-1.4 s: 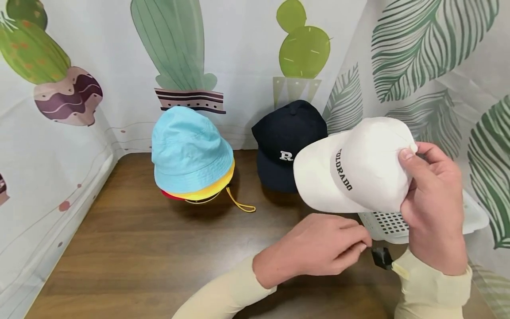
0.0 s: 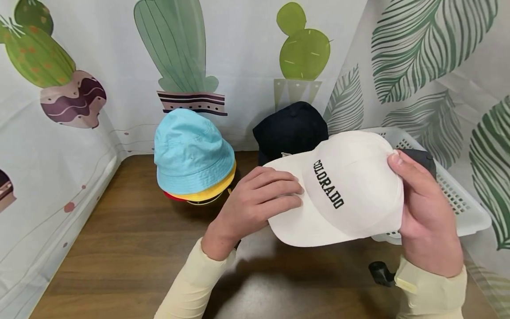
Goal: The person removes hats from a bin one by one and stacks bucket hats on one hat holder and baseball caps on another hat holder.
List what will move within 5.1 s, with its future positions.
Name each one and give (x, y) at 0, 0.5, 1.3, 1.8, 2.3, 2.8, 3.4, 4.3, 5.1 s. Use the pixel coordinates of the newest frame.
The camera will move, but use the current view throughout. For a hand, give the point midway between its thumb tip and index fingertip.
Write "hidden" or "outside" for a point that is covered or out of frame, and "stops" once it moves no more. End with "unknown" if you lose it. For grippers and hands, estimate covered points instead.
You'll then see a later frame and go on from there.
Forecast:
white Colorado baseball cap: (339, 188) (337, 185) (310, 166) (301, 162) (304, 159) (305, 163) (306, 159) (307, 149) (305, 146)
left hand: (290, 198) (281, 194) (262, 161) (254, 151) (245, 149) (246, 152) (244, 157) (250, 168) (259, 177)
right hand: (376, 154) (388, 147) (368, 177) (358, 163) (377, 150) (387, 141) (392, 141) (384, 152) (347, 161)

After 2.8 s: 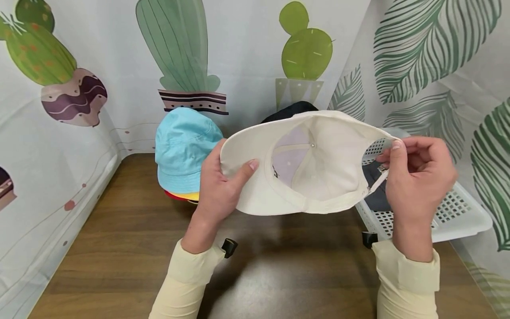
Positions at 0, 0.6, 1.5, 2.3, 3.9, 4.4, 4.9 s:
white Colorado baseball cap: (307, 163) (307, 159) (309, 149) (308, 146) hidden (318, 187) (310, 192)
left hand: (248, 151) (246, 157) (251, 168) (261, 177) (303, 229) (249, 151) (250, 151)
right hand: (389, 142) (394, 142) (386, 152) (350, 161) unknown

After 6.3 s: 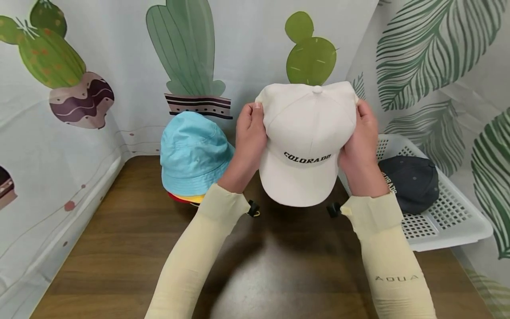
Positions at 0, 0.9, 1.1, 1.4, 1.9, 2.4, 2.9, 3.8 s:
white Colorado baseball cap: (305, 140) (298, 144) (297, 145) (295, 150) (293, 152) stops
left hand: (257, 107) (258, 127) (259, 131) (259, 138) (258, 141) stops
right hand: (337, 100) (323, 120) (321, 125) (320, 132) (318, 137) (319, 136) (318, 137) (327, 135)

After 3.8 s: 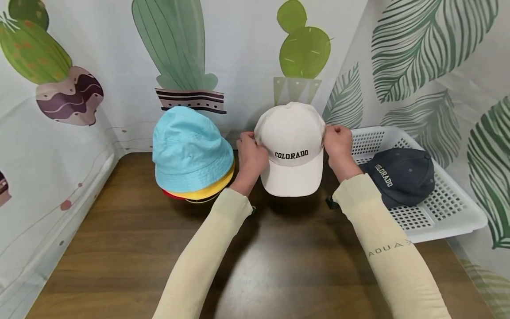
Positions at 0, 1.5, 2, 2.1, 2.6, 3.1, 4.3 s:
left hand: (252, 139) (326, 194) (362, 213) (363, 214) (367, 220) stops
right hand: (322, 128) (416, 141) unknown

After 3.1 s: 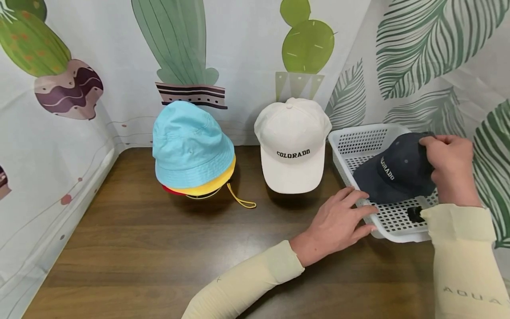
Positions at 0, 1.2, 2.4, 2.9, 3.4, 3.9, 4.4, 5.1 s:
dark gray Colorado baseball cap: (397, 169) hidden hidden (356, 202) (334, 182) (305, 159) (305, 156) (316, 163)
left hand: (368, 217) (369, 220) (308, 184) (309, 205) (291, 193) (263, 174) (250, 168) (259, 173)

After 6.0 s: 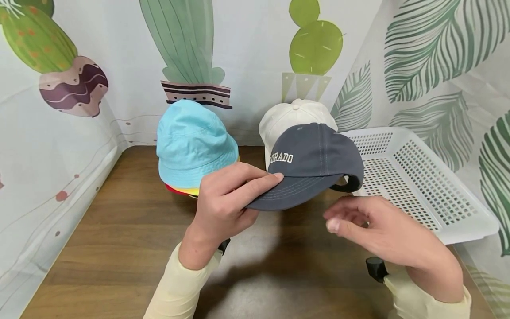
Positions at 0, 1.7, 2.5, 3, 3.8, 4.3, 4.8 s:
dark gray Colorado baseball cap: (307, 166) (338, 193) (340, 193) (327, 193) (321, 177) (319, 148) (308, 134)
left hand: (266, 179) (267, 195) (259, 172) (254, 167) (258, 151) (258, 122) (259, 113)
right hand: (322, 213) (396, 148) (401, 155) (386, 168) (370, 148) (365, 114) (344, 103)

